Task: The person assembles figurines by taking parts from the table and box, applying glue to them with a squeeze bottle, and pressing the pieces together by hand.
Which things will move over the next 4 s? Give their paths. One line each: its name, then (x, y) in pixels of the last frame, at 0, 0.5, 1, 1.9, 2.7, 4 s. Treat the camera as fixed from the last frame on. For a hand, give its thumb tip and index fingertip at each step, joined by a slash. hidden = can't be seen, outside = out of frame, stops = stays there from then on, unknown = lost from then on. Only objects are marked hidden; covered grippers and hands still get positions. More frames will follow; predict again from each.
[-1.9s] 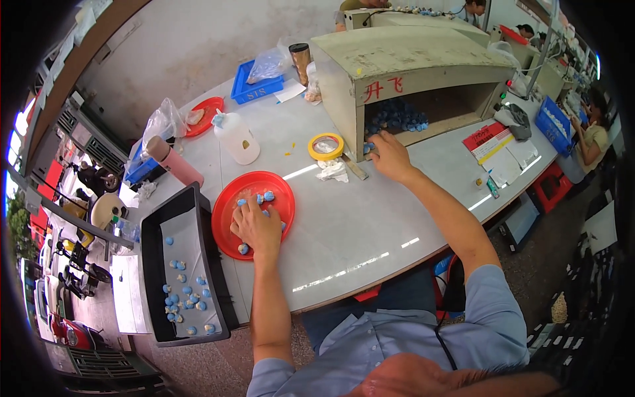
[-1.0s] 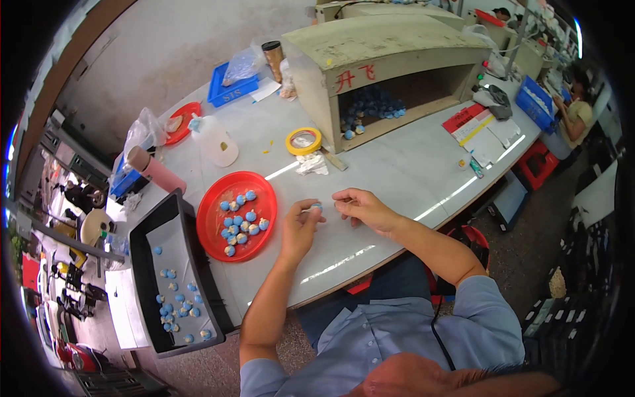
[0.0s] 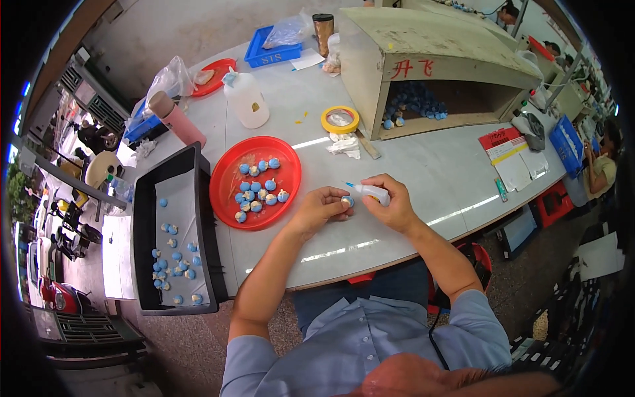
small glue squeeze bottle with blue nozzle: (373, 194) (377, 201) (375, 205) (370, 210) stops
right hand: (368, 196)/(366, 182) (371, 203)/(370, 194) (368, 206)/(369, 196) (364, 210)/(366, 200) stops

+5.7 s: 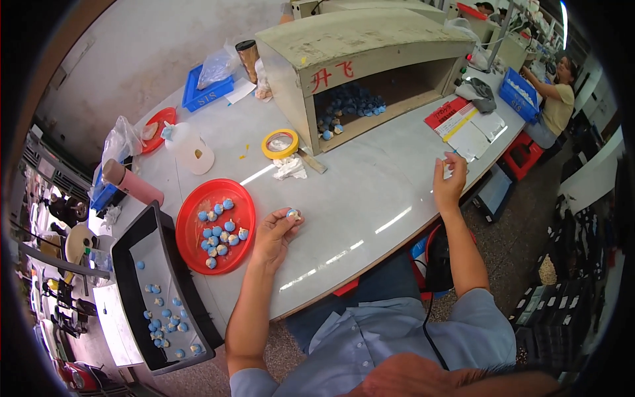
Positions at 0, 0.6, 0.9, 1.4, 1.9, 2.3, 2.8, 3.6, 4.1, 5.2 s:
blue and white figurine head: (293, 214) (294, 217) (287, 217) (299, 206) (301, 202) (298, 205) (312, 195) (297, 210) stops
small blue figurine piece: hidden hidden hidden (318, 170) (302, 202) (301, 202) (312, 190) (299, 209) stops
left hand: (291, 215)/(291, 211) (294, 217)/(292, 212) (288, 216)/(285, 212) (294, 203)/(292, 202) (291, 201)/(290, 199) (292, 202)/(291, 202) (296, 199)/(300, 197) (290, 212)/(293, 205) stops
right hand: (435, 159)/(443, 152) (369, 113)/(371, 108) (365, 115)/(367, 110) (321, 171)/(318, 164) (303, 205)/(299, 198) (303, 204)/(295, 196) (319, 188)/(313, 183) (307, 206)/(302, 201) (307, 211)/(299, 205) (301, 209)/(302, 211)

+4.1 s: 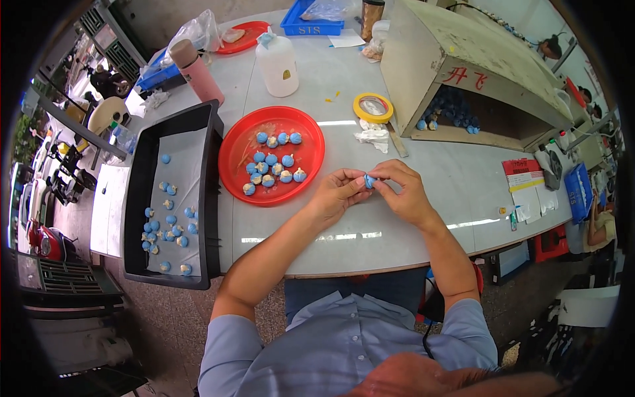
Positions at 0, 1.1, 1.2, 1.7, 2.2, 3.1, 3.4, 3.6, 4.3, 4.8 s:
left hand: (362, 177)/(364, 175) (362, 173)/(363, 171) (361, 174)/(366, 178) (360, 179)/(361, 186) (361, 181)/(361, 187) (360, 178)/(361, 186) (357, 175)/(358, 184) (356, 174)/(359, 185) (355, 173)/(352, 167) (357, 181)/(356, 175)
right hand: (379, 184)/(375, 175) (372, 178)/(370, 182) (372, 175)/(372, 181) (368, 175)/(373, 188) (368, 177)/(374, 190) (366, 175)/(370, 189) (365, 173)/(370, 188) (369, 170)/(370, 187) (370, 176)/(369, 174) (368, 182)/(366, 177)

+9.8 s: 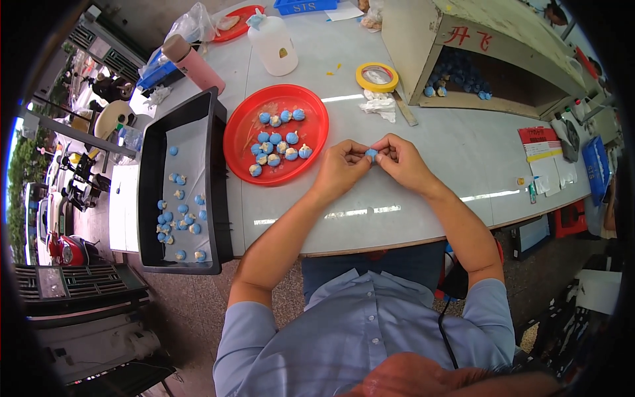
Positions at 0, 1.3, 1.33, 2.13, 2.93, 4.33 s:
blue and white figurine head: (371, 155) (370, 153) (370, 153) (368, 150) hidden (255, 136)
blue and white figurine head: (442, 91) (442, 91) (442, 91) (442, 91) (441, 92) (374, 167)
left hand: (370, 157)/(368, 152) (369, 157)/(366, 151) (368, 157)/(366, 151) (365, 148)/(365, 144) (290, 134)/(280, 118) (374, 170)/(371, 159)
right hand: (379, 155)/(376, 150) (377, 156)/(373, 149) (377, 156)/(373, 148) (376, 150)/(372, 146) (436, 101)/(438, 93) (507, 188)/(527, 188)

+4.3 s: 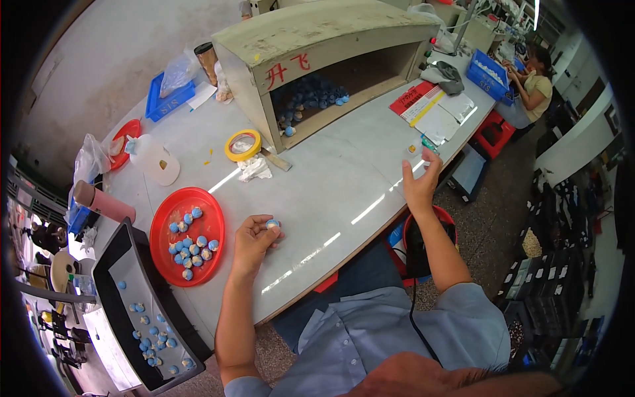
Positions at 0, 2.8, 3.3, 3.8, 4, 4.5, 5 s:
small glue squeeze bottle with blue nozzle: (411, 150) (299, 230) (298, 228) (301, 226) (299, 228) (303, 222) (370, 166)
right hand: (401, 164)/(419, 151) (293, 230)/(289, 221) (293, 229)/(289, 220) (294, 230)/(289, 220) (293, 231)/(288, 221) (296, 226)/(292, 215) (364, 170)/(365, 157)

